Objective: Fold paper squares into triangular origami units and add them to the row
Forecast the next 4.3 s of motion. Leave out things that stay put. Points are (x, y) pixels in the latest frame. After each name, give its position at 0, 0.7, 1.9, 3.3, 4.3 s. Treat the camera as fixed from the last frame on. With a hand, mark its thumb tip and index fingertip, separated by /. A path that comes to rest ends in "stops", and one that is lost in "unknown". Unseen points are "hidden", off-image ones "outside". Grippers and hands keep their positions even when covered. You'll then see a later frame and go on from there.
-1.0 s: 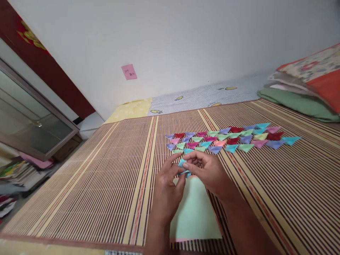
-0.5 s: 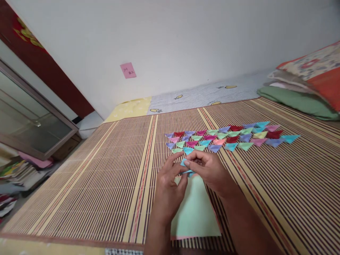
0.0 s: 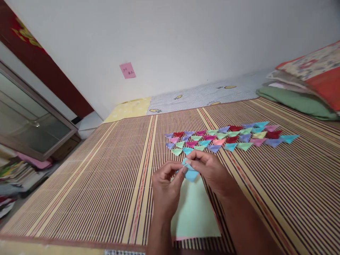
light blue origami paper: (190, 171) (188, 170) (182, 167) stops
left hand: (186, 168)/(187, 170) (185, 165)/(181, 168) (176, 161)/(174, 161) (180, 163)/(181, 167) (178, 162)/(177, 166)

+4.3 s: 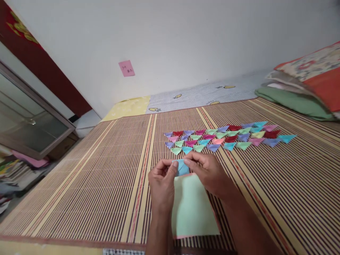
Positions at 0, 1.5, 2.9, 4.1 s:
light blue origami paper: (182, 168) (182, 154) (177, 162) (175, 159)
left hand: (178, 161)/(177, 165) (185, 162)/(181, 167) (172, 165)/(173, 163) (175, 162)/(174, 157)
right hand: (184, 160)/(184, 168) (183, 157)/(185, 161) (182, 163)/(180, 161) (180, 159)/(183, 166)

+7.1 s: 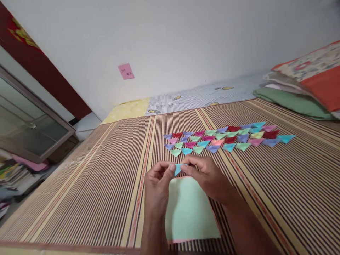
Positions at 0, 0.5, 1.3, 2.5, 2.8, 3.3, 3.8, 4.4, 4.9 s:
left hand: (175, 165)/(175, 167) (174, 165)/(174, 172) (171, 163)/(170, 168) (171, 164)/(170, 166) (172, 163)/(172, 167) (173, 160)/(181, 157) (175, 162)/(175, 157) (186, 168)/(180, 157) (187, 166)/(187, 173)
right hand: (181, 165)/(183, 175) (179, 163)/(185, 172) (179, 172)/(186, 179) (177, 165)/(179, 170) (179, 165)/(179, 168) (183, 162)/(174, 167) (180, 162)/(177, 166) (178, 163)/(175, 170) (179, 159)/(183, 166)

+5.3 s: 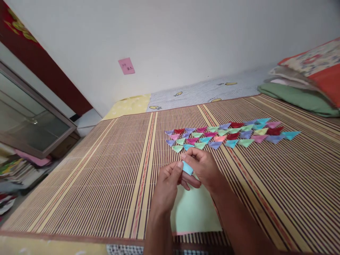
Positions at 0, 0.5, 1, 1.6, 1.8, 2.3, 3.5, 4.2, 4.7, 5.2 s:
light blue origami paper: (188, 168) (181, 162) (179, 159) (183, 164) (182, 166) (174, 161) (174, 162) (174, 160) stops
left hand: (184, 159)/(192, 174) (187, 162)/(186, 170) (186, 162)/(187, 171) (183, 161)/(185, 171) (178, 160)/(182, 172) (170, 158)/(167, 161) (172, 161)/(173, 161) (176, 160)/(173, 158) (173, 159)/(171, 157) (173, 159)/(170, 158)
right hand: (181, 155)/(186, 163) (184, 154)/(187, 162) (184, 155)/(188, 164) (182, 156)/(184, 163) (179, 157)/(182, 164) (180, 163)/(177, 160) (178, 162)/(178, 165) (178, 159)/(180, 164) (176, 157)/(178, 162) (175, 156)/(178, 162)

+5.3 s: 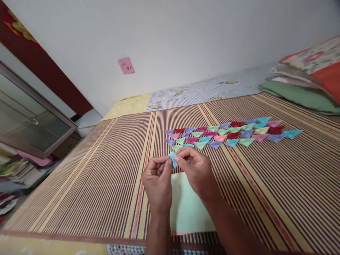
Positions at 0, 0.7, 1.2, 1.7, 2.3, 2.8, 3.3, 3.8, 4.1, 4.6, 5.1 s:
light blue origami paper: (173, 159) (171, 158) (173, 158) (174, 159) (176, 165) (186, 171) (178, 160) (178, 160) (174, 159) (173, 162) (171, 160)
left hand: (173, 159)/(170, 159) (172, 160)/(168, 155) (175, 159)/(173, 159) (176, 160)/(175, 164) (179, 163)/(177, 169) (188, 167)/(184, 171) (180, 162)/(177, 166) (178, 160)/(176, 156) (177, 161)/(177, 158) (177, 163)/(176, 156) (168, 159)/(169, 156)
right hand: (175, 156)/(178, 161) (174, 156)/(176, 159) (179, 157)/(182, 162) (178, 158)/(182, 165) (180, 161)/(186, 169) (183, 159)/(189, 166) (182, 163)/(185, 166) (185, 158)/(183, 163) (184, 158)/(178, 163) (180, 162)/(173, 166) (179, 159)/(175, 164)

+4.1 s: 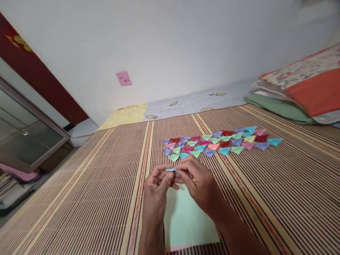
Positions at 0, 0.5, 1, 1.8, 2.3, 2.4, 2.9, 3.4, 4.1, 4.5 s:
light blue origami paper: (171, 170) (170, 173) (169, 170) (169, 171) (175, 174) (176, 174) (177, 178) (181, 178) stops
left hand: (174, 171)/(174, 169) (174, 173)/(173, 167) (166, 169)/(167, 166) (168, 170)/(163, 171) (173, 171)/(171, 171) (174, 172)/(172, 171) (176, 173)/(174, 172) (177, 180)/(176, 175) (178, 176)/(179, 177) (180, 179)/(182, 178)

